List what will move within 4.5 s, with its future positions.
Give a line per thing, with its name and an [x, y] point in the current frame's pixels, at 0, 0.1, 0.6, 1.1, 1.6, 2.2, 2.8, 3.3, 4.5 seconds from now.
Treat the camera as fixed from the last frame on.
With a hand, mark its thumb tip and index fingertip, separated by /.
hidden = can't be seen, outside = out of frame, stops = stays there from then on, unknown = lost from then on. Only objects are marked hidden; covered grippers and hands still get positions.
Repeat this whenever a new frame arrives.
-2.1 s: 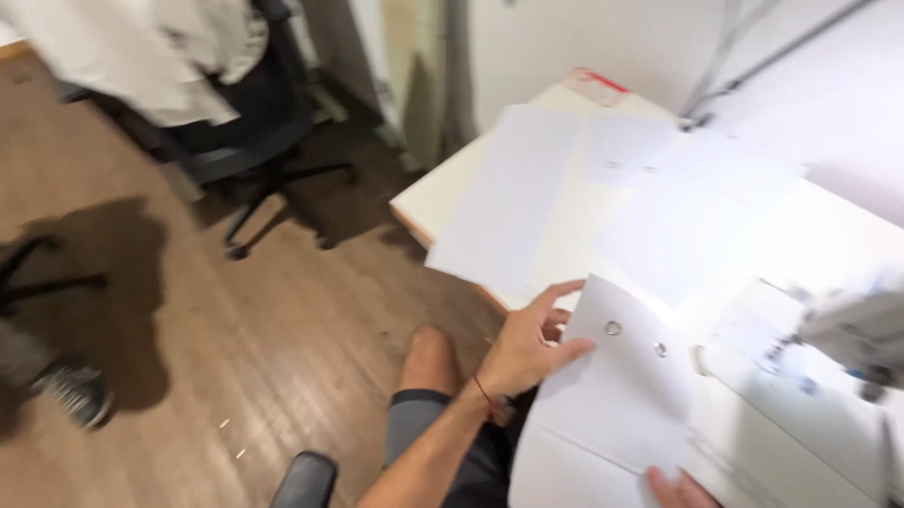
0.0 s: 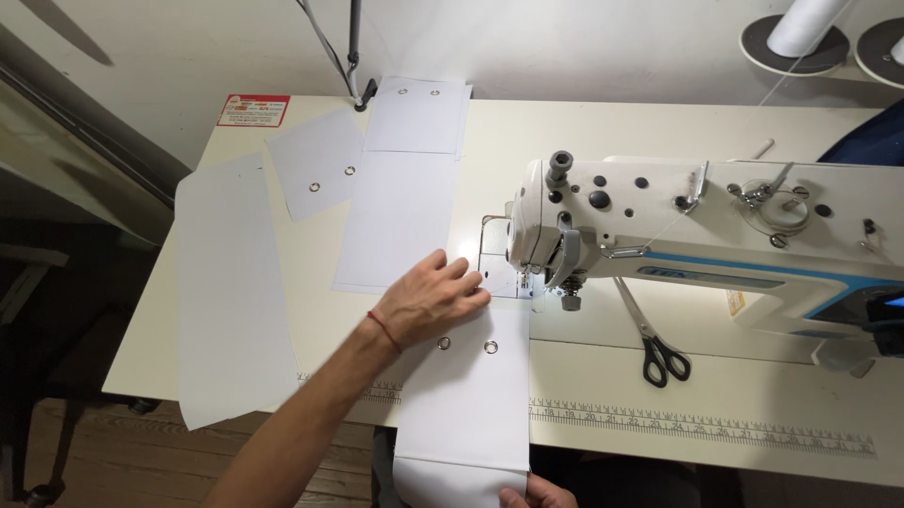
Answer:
long white fabric panel with eyelet pocket: [463, 416] [465, 416] [471, 421] [476, 426] [481, 430] [461, 408] stops
left hand: [473, 302]/[469, 299] [477, 312]/[462, 306] [482, 227]/[473, 221] [494, 298]/[480, 257] [477, 348]/[462, 318] [471, 301]/[467, 270] [524, 365]/[519, 294] [522, 362]/[518, 290] [509, 419]/[515, 293]

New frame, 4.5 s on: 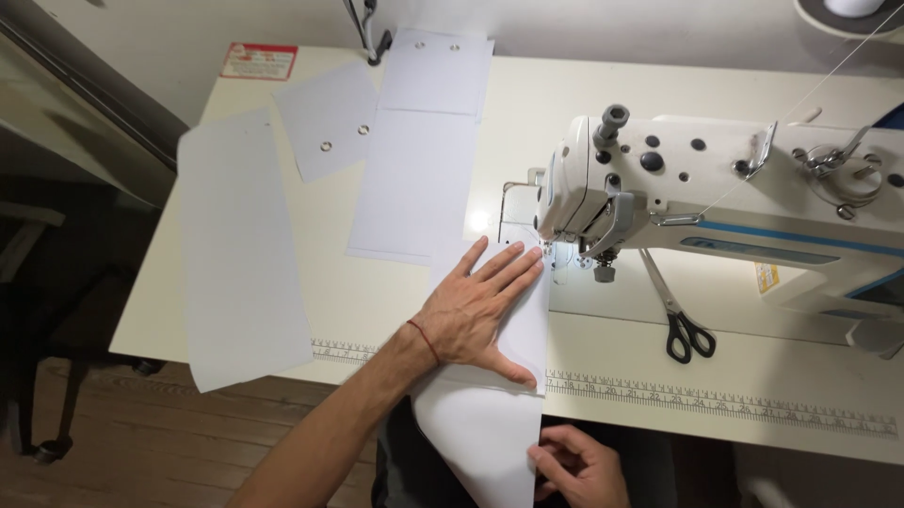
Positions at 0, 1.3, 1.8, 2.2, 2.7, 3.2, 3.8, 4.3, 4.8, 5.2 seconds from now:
long white fabric panel with eyelet pocket: [483, 381] [490, 382] [489, 380] [487, 380] [487, 366] [488, 356] [488, 331] [484, 323] [484, 315] [485, 306]
left hand: [532, 388]/[542, 261] [538, 388]/[549, 259] [537, 392]/[551, 261] [535, 388]/[547, 261] [538, 371]/[549, 246] [539, 355]/[546, 233] [539, 336]/[541, 222] [538, 314]/[548, 229] [537, 314]/[543, 224] [537, 305]/[555, 218]
right hand: [534, 450]/[534, 443] [808, 356]/[828, 341] [810, 360]/[829, 342] [699, 385]/[720, 379] [515, 473]/[538, 476] [519, 465]/[543, 463] [536, 422]/[559, 405] [518, 393]/[538, 341] [521, 379]/[537, 326] [522, 369]/[540, 318]

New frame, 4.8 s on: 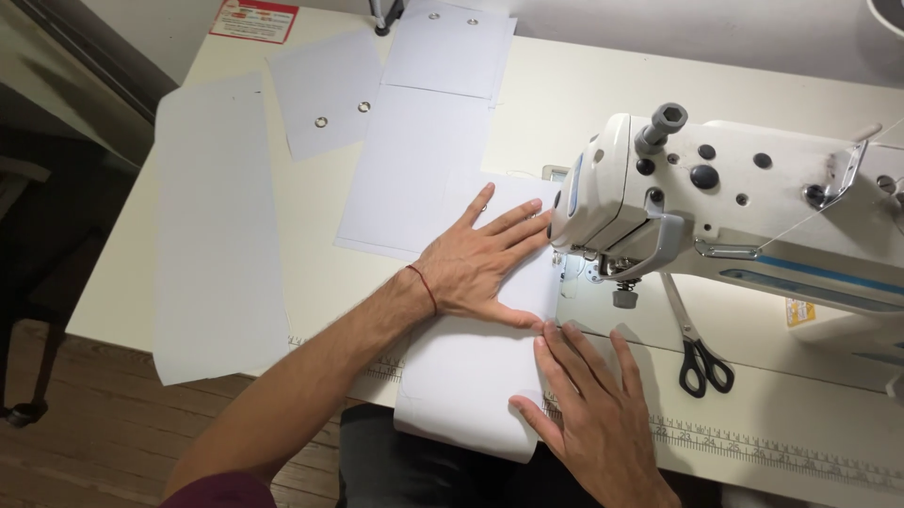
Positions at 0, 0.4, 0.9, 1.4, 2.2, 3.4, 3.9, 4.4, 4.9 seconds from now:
long white fabric panel with eyelet pocket: [480, 325] [482, 314] [485, 305] [482, 295] [487, 282] [487, 281] [500, 285] [368, 302] [307, 341]
black-handled scissors: [689, 339] [689, 339] [689, 339] [689, 339] [689, 339] [692, 341] [704, 406] [726, 421] [436, 364]
left hand: [540, 329]/[555, 228] [540, 318]/[568, 223] [545, 304]/[573, 210] [546, 287]/[560, 204] [553, 262]/[571, 181] [459, 150]/[445, 119] [495, 176]/[458, 182] [276, 213]/[267, 186] [224, 276]/[215, 250]
right hand: [515, 398]/[539, 343] [518, 388]/[543, 334] [528, 432]/[542, 382] [782, 403]/[863, 379] [807, 402]/outside [691, 420]/[691, 386] [741, 448]/[744, 418] [708, 456]/[699, 422] [437, 390]/[419, 407]

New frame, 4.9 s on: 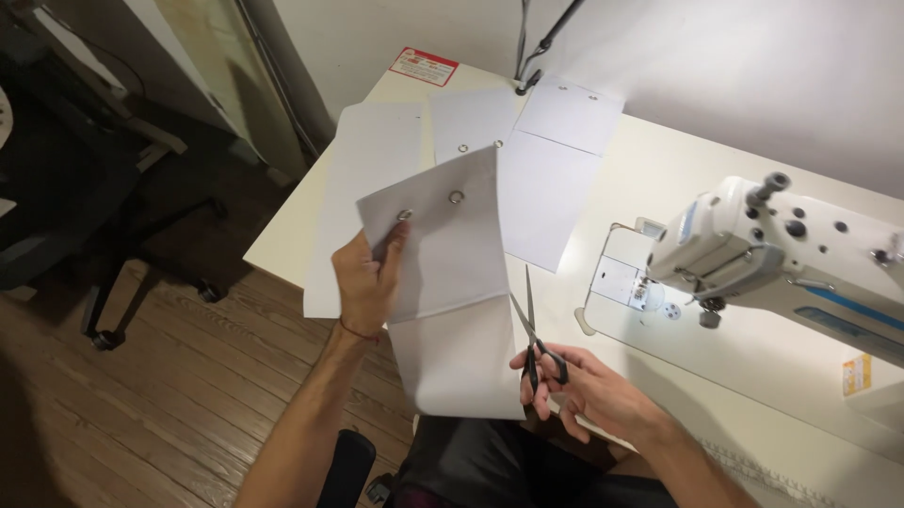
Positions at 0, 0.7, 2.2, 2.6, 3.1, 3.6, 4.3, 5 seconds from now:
long white fabric panel with eyelet pocket: [445, 296] [433, 331] [373, 398] [377, 318] [448, 292] [501, 316] [456, 313] [447, 316]
black-handled scissors: [534, 343] [586, 293] [508, 382] [556, 365] [557, 299] [547, 252] [430, 389] [413, 374]
left hand: [404, 232]/[400, 213] [400, 288]/[409, 282] [374, 347]/[367, 359] [340, 282]/[359, 280] [394, 256]/[410, 232] [417, 330]/[422, 337] [401, 336]/[397, 336] [361, 353]/[362, 357]
right hand: [539, 357]/[514, 374] [537, 332]/[546, 303] [505, 414]/[490, 411] [534, 389]/[526, 384] [507, 329]/[527, 294] [525, 279]/[537, 259] [430, 408]/[410, 431] [405, 394]/[400, 404]

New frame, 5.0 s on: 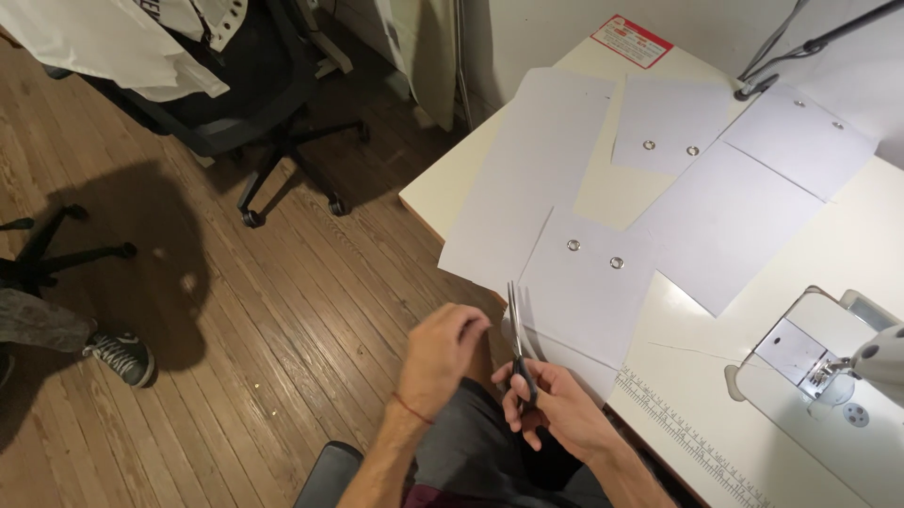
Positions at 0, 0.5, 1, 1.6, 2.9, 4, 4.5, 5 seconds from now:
long white fabric panel with eyelet pocket: [572, 317] [572, 317] [560, 316] [552, 352] [674, 278] [757, 212] [735, 231] [735, 231]
black-handled scissors: [518, 356] [726, 410] [797, 468] [629, 460] [833, 478] [810, 469] stops
small white fabric square with two eyelets: [670, 123] [670, 123] [670, 123] [670, 123] [670, 123] [670, 123] [664, 124] [653, 80]
left hand: [479, 318]/[477, 322] [347, 309]/[342, 320] [521, 321]/[521, 323] [509, 315]/[507, 310] [699, 195]/[743, 123] [707, 211]/[716, 190] [631, 97]/[627, 64] [629, 44]/[632, 31]
right hand: [510, 374]/[498, 380] [698, 459]/[710, 435] [751, 506]/[779, 477] outside/[569, 472] outside unknown

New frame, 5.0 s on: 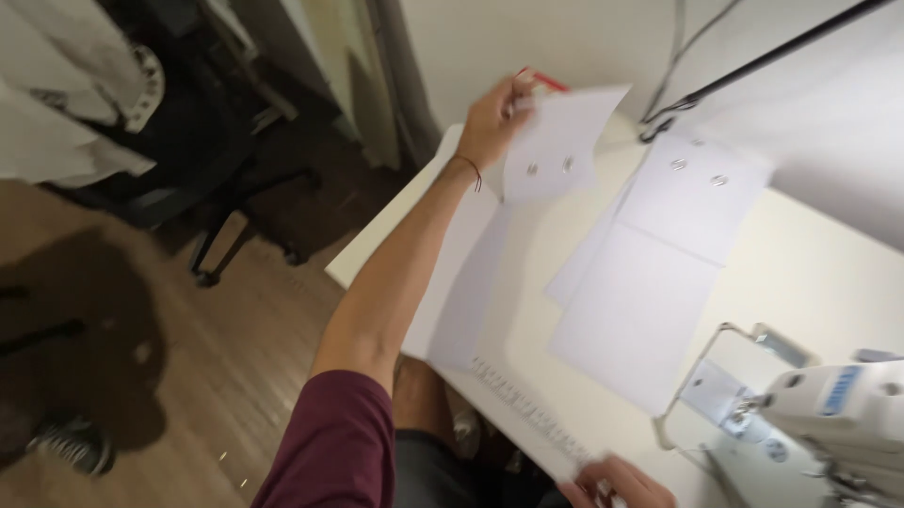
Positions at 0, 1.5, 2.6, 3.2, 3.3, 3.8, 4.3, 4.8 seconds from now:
small white fabric square with two eyelets: [557, 144] [415, 360] [428, 447] [435, 449] [455, 444] outside outside outside
long plain white fabric strip: [459, 282] [402, 264] [413, 321] [392, 329] [399, 328] outside outside hidden
left hand: [531, 111]/[532, 98] [374, 343]/[363, 324] [388, 378]/[402, 378] [380, 394]/[388, 393] [376, 395]/[353, 375] outside outside outside/[459, 490]
right hand: [541, 471]/[562, 485] [441, 406]/[434, 412] [483, 493]/[478, 504] [501, 497]/[500, 495] [517, 497]/[519, 496] outside/[598, 494] outside/[655, 501] outside

